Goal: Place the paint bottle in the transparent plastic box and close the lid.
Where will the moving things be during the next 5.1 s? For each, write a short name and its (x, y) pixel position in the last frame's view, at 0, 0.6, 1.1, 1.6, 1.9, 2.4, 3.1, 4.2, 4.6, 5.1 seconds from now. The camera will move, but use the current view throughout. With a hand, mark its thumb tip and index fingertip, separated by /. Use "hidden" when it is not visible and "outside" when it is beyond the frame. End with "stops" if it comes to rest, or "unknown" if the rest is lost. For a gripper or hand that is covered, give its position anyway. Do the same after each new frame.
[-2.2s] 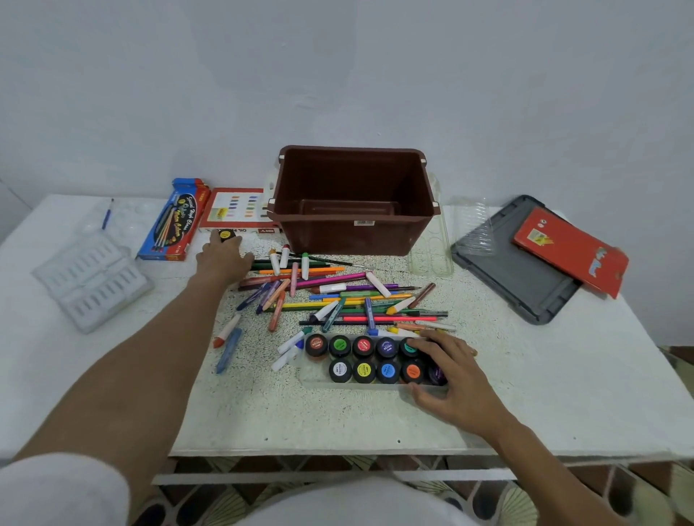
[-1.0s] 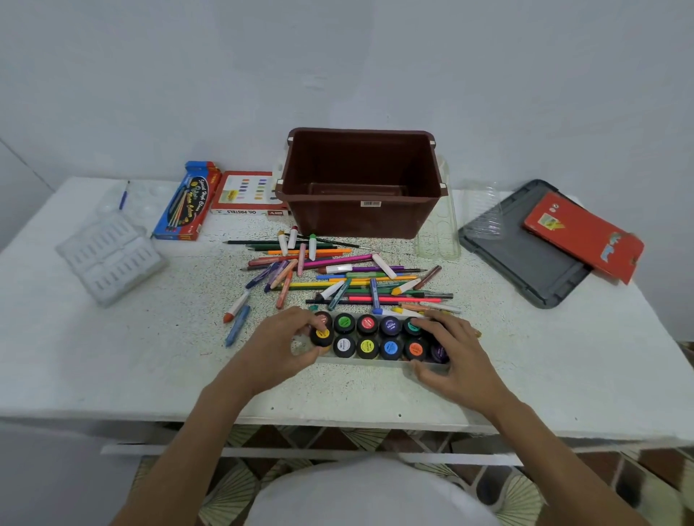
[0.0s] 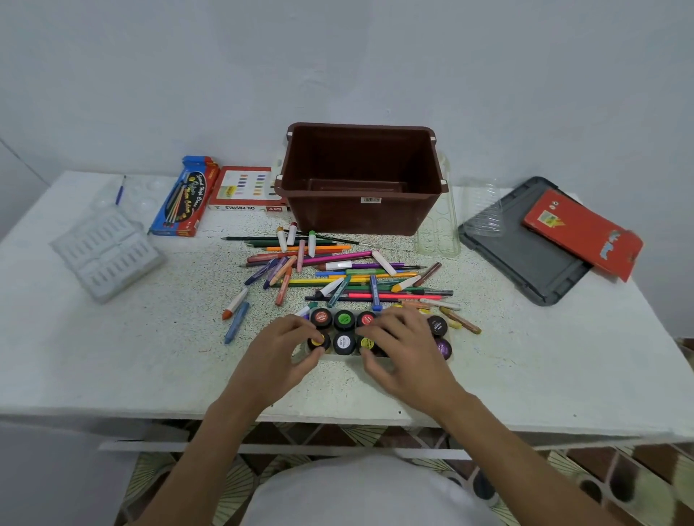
left hand: (319, 356)/(322, 341) (319, 357)/(322, 343) (321, 357)/(323, 343) (317, 324)/(319, 305) (324, 317)/(327, 301) (322, 321)/(331, 306) (351, 332)/(354, 310) stops
right hand: (363, 347)/(360, 331) (345, 352)/(346, 343) (344, 351)/(344, 344) (346, 332)/(342, 324) (344, 326)/(337, 314) (345, 325)/(335, 310) (372, 326)/(369, 314) (369, 325)/(365, 317) (369, 328)/(365, 324) (374, 329)/(374, 325)

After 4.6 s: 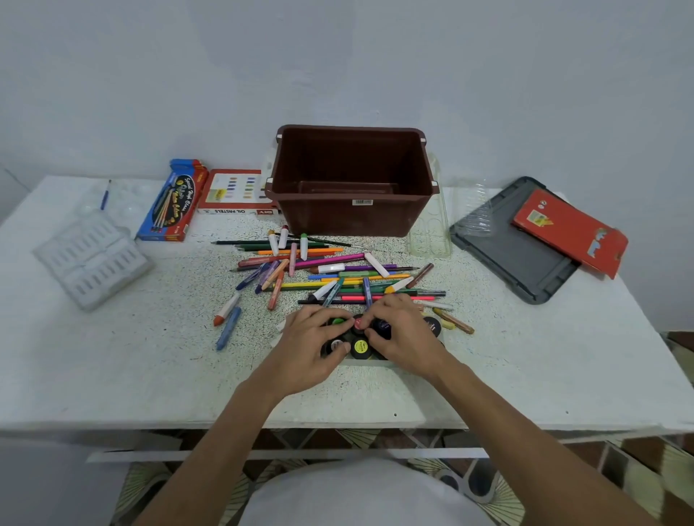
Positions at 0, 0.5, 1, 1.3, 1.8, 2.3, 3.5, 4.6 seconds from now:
left hand: (350, 342)/(355, 317) (347, 337)/(353, 313) (344, 340)/(352, 315) (344, 339)/(351, 316) (350, 341)/(354, 313) (361, 349)/(365, 316) (361, 349)/(364, 316) (376, 358)/(379, 323)
right hand: (363, 331)/(359, 327) (368, 332)/(368, 328) (357, 356)/(361, 339) (358, 354)/(366, 341) (382, 346)/(383, 338) (383, 354)/(389, 344) (383, 327)/(375, 317) (405, 332)/(413, 328)

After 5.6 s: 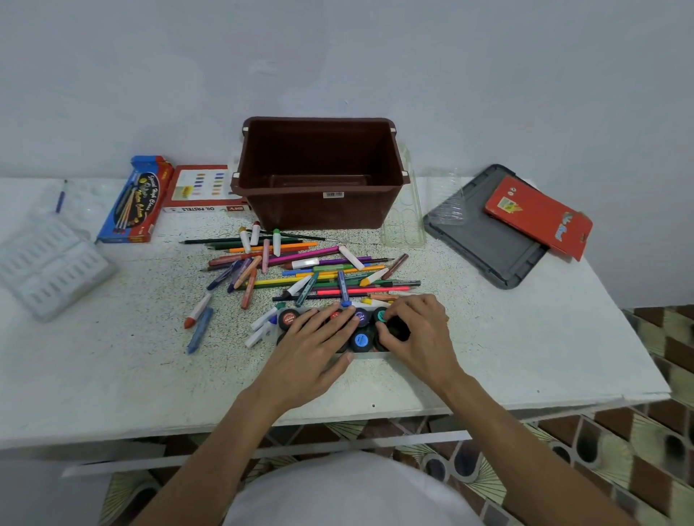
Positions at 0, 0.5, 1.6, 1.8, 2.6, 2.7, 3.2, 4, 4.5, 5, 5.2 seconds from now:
left hand: (352, 351)/(354, 315) (352, 351)/(355, 315) (356, 355)/(357, 317) (363, 356)/(366, 319) (374, 362)/(383, 325) (373, 362)/(383, 325) (373, 361)/(383, 325) (372, 362)/(381, 323) (351, 365)/(341, 314) (343, 359)/(329, 313) (344, 356)/(331, 313)
right hand: (381, 320)/(389, 318) (383, 322)/(382, 314) (381, 356)/(384, 315) (411, 339)/(409, 322) (405, 345)/(408, 325) (406, 346)/(407, 326) (406, 344)/(407, 328) (397, 325)/(397, 307) (361, 356)/(374, 310) (352, 355)/(356, 311) (351, 356)/(353, 313)

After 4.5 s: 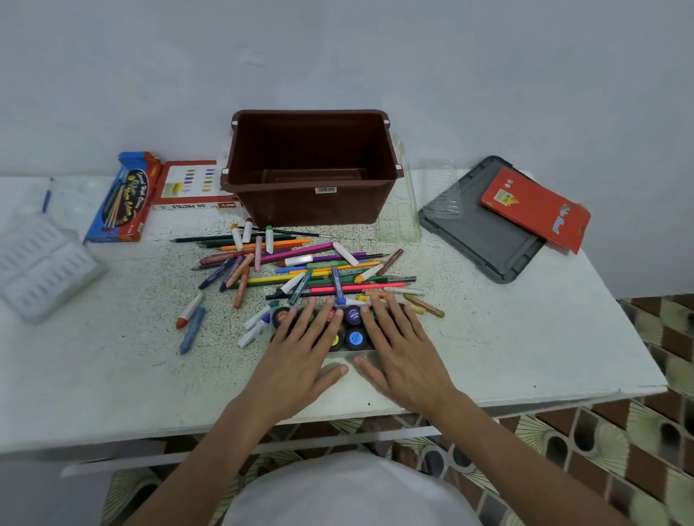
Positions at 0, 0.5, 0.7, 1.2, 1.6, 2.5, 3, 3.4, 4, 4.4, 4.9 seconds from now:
transparent paint box lid: (398, 208) (398, 208) (398, 208) (398, 208) (398, 208) (415, 223) (363, 282) (340, 309) (340, 297) (338, 300) (340, 320)
left hand: (346, 363)/(335, 312) (338, 357)/(323, 311) (339, 354)/(325, 311) (342, 295)/(349, 276) (382, 241)/(383, 232) (392, 238)/(394, 228) (312, 273)/(321, 266) (268, 297)/(266, 288) (255, 274)/(255, 263) (256, 289)/(254, 290) (270, 326)/(269, 299)
right hand: (356, 354)/(369, 307) (346, 353)/(350, 308) (345, 354)/(347, 310) (395, 274)/(395, 253) (426, 230)/(426, 220) (453, 218)/(443, 215) (428, 251)/(420, 244) (417, 302)/(410, 296) (428, 285)/(420, 288) (418, 290)/(420, 304) (410, 323)/(397, 308)

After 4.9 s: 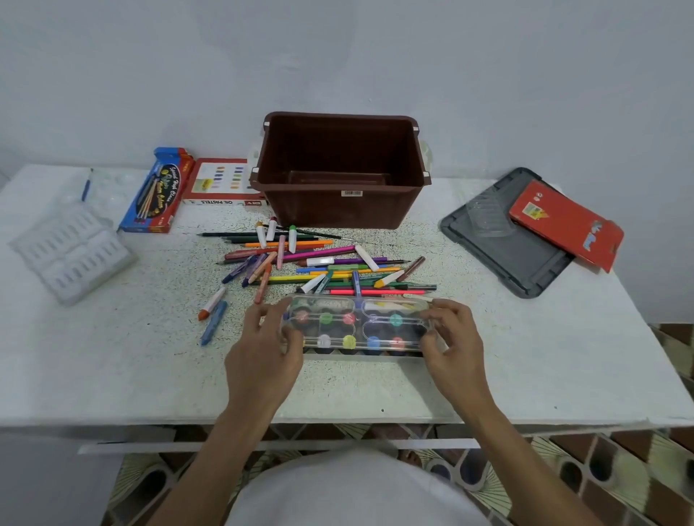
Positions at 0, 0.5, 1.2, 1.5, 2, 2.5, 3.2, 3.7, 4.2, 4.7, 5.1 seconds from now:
left hand: (290, 324)/(290, 298) (292, 332)/(293, 309) (330, 335)/(334, 311) (383, 352)/(382, 304) (382, 359)/(386, 306) (380, 360)/(386, 305) (373, 358)/(367, 307) (306, 338)/(275, 310) (306, 342)/(288, 316) (335, 368)/(335, 297) (334, 361)/(338, 286)
right hand: (430, 332)/(417, 316) (435, 337)/(420, 322) (428, 337)/(421, 328) (428, 338)/(420, 328) (431, 336)/(441, 321) (432, 343)/(430, 329) (396, 346)/(406, 315) (379, 357)/(387, 317) (378, 358)/(386, 318) (383, 363)/(386, 287) (388, 362)/(379, 285)

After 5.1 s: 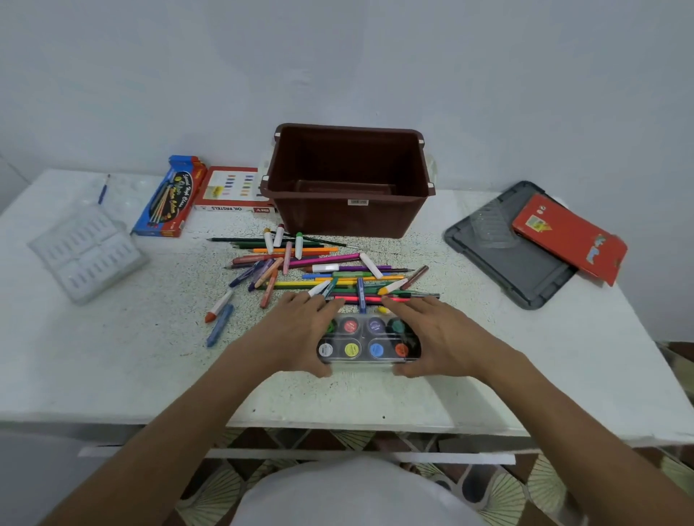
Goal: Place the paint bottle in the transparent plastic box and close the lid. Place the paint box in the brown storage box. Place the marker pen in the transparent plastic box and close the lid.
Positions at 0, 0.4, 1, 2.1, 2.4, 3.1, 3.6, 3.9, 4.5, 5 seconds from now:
transparent box of paint bottles: (364, 342) (363, 256) (348, 166) (347, 199) (352, 200) (352, 200) (352, 200) (352, 200) hidden hidden
transparent paint box lid: (364, 336) (362, 247) (348, 158) (347, 195) (352, 197) (352, 197) (352, 197) (352, 197) hidden hidden
clear ribbed plastic marker tray: (494, 226) (494, 226) hidden hidden hidden (497, 221) (486, 220) (482, 233) (404, 300) (374, 316)
left hand: (337, 367)/(343, 293) (331, 289)/(338, 219) (323, 187)/(327, 128) (329, 187)/(335, 179) (352, 169)/(359, 167) (479, 222)/(479, 213) (475, 228)/(464, 213) (456, 242)/(463, 233) (407, 322)/(396, 272) (377, 364)/(366, 271)
right hand: (390, 369)/(383, 293) (394, 282)/(387, 217) (368, 184)/(371, 128) (362, 175)/(365, 180) (401, 146)/(394, 152) (523, 222)/(515, 217) (515, 226)/(506, 217) (513, 235)/(513, 216) (431, 289)/(432, 284) (411, 325)/(389, 316)

